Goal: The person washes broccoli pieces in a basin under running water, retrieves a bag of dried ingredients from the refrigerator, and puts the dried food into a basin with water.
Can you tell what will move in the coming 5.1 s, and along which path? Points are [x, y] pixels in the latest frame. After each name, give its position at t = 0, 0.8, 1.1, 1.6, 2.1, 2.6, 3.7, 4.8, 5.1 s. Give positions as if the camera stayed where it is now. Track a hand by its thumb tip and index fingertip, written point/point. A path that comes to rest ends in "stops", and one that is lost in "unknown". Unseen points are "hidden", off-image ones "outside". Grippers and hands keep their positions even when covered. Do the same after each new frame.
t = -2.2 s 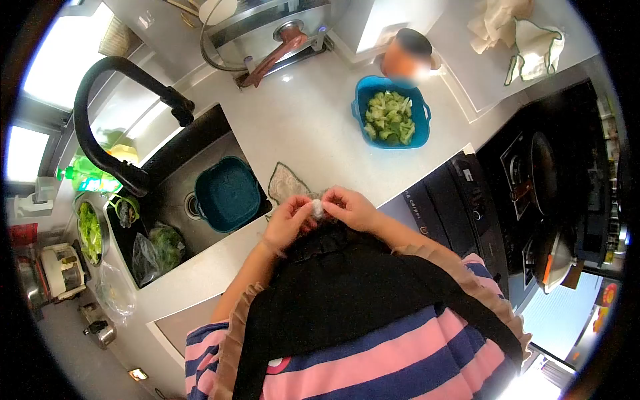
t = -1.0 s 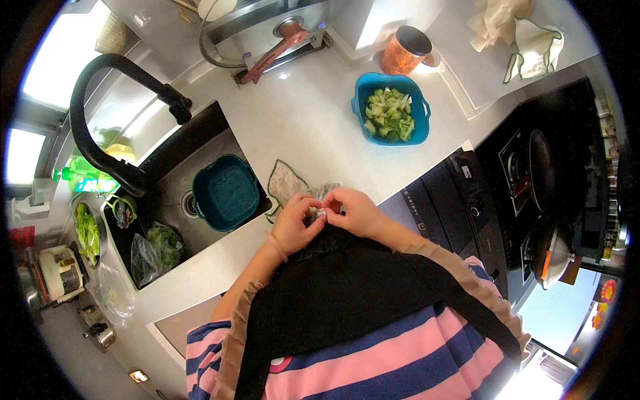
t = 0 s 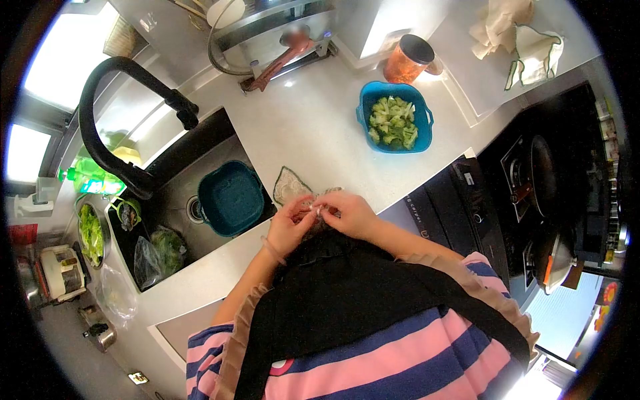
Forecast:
clear plastic bag of dried food: [320, 212] [320, 215] [322, 216] [327, 208] [323, 211] [321, 207] [323, 172] [299, 162] [290, 156]
left hand: [313, 210]/[314, 201] [314, 216]/[316, 208] [324, 223]/[322, 208] [317, 218]/[315, 208] [319, 222]/[314, 213] [309, 211]/[303, 207] [234, 174]/[233, 160] [244, 150]/[250, 155] [302, 187]/[306, 184]
right hand: [323, 212]/[318, 203] [324, 206]/[320, 201] [330, 214]/[323, 208] [345, 210]/[340, 206] [332, 219]/[330, 209] [332, 202]/[328, 197] [371, 149]/[370, 141] [335, 194]/[324, 171] [325, 202]/[307, 148]

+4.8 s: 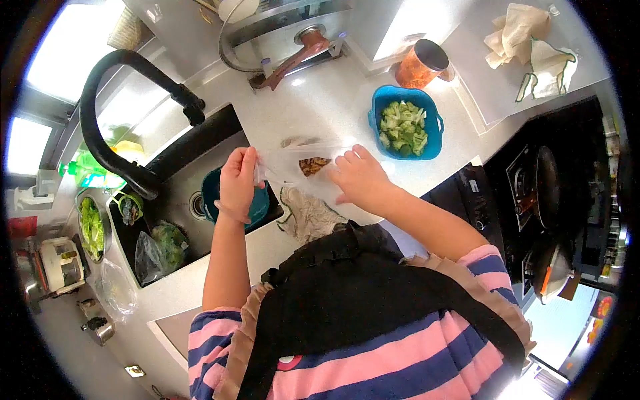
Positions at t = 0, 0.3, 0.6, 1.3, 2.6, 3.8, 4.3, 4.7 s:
clear plastic bag of dried food: [310, 166] [301, 160] [312, 157] [300, 150] [276, 162] stops
dark teal plastic basin: [240, 200] [240, 200] [240, 200] [240, 200] [225, 195] [190, 220] [215, 241] [194, 236]
handful of brown dried food: hidden hidden hidden hidden [300, 165] [309, 158] [249, 208] [216, 228]
left hand: [254, 151]/[259, 157] [313, 193]/[317, 190] [299, 175]/[287, 179] [292, 176]/[295, 164] [191, 194]/[195, 194] [183, 262]/[187, 251] [209, 280]/[208, 262] [197, 278]/[189, 258]
right hand: [345, 199]/[335, 175] [334, 207]/[318, 152] [343, 185]/[345, 147] [315, 169]/[315, 162] [313, 169]/[297, 155] [305, 148]/[301, 144] [235, 208]/[229, 197] [205, 214]/[202, 211]

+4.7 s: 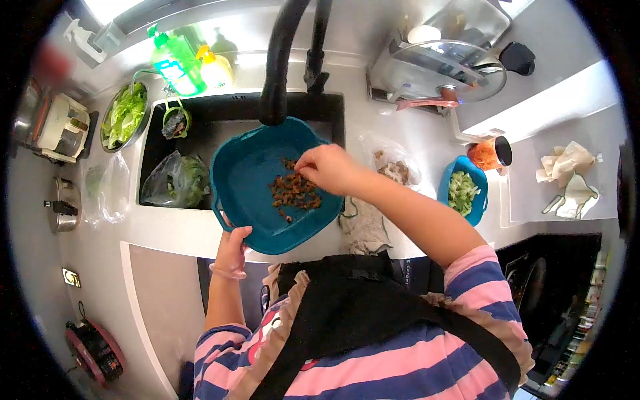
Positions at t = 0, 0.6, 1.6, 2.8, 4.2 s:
dark teal plastic basin: [277, 186] [250, 157] [264, 160] [261, 159] [268, 158]
handful of brown dried food: [294, 191] [264, 163] [273, 165] [284, 164] [286, 163]
black faucet handle: [318, 83] [315, 87] hidden [319, 106] [325, 100]
left hand: [247, 228]/[241, 204] [228, 195]/[216, 178] [245, 196]/[231, 170] [240, 195]/[231, 178] [252, 197]/[240, 173]
right hand: [305, 172]/[298, 168] [317, 103]/[315, 93] [277, 126]/[276, 124] [308, 108]/[308, 103] [318, 103]/[324, 97]

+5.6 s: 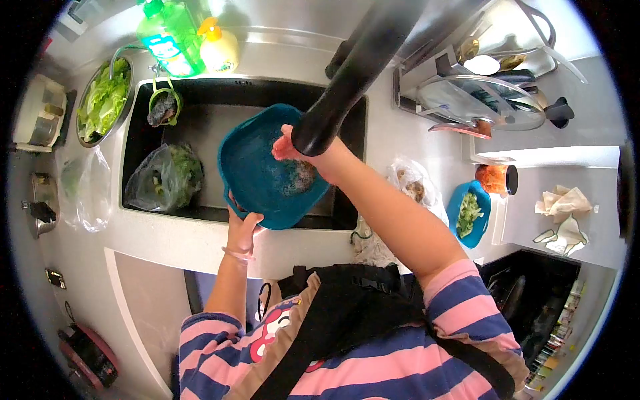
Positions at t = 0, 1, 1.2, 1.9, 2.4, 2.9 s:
dark teal plastic basin: [274, 167] [276, 168] [277, 168] [271, 169] [255, 194] [312, 242]
handful of brown dried food: [302, 176] [302, 174] [302, 173] [303, 176] [292, 192] [345, 245]
black faucet handle: hidden [354, 115] [354, 115] [352, 85] stops
right hand: [281, 129]/[277, 147] [351, 103]/[348, 99] [351, 102]/[347, 99] [364, 92]/[351, 86] [380, 239]/[371, 248] [368, 259]/[375, 239]

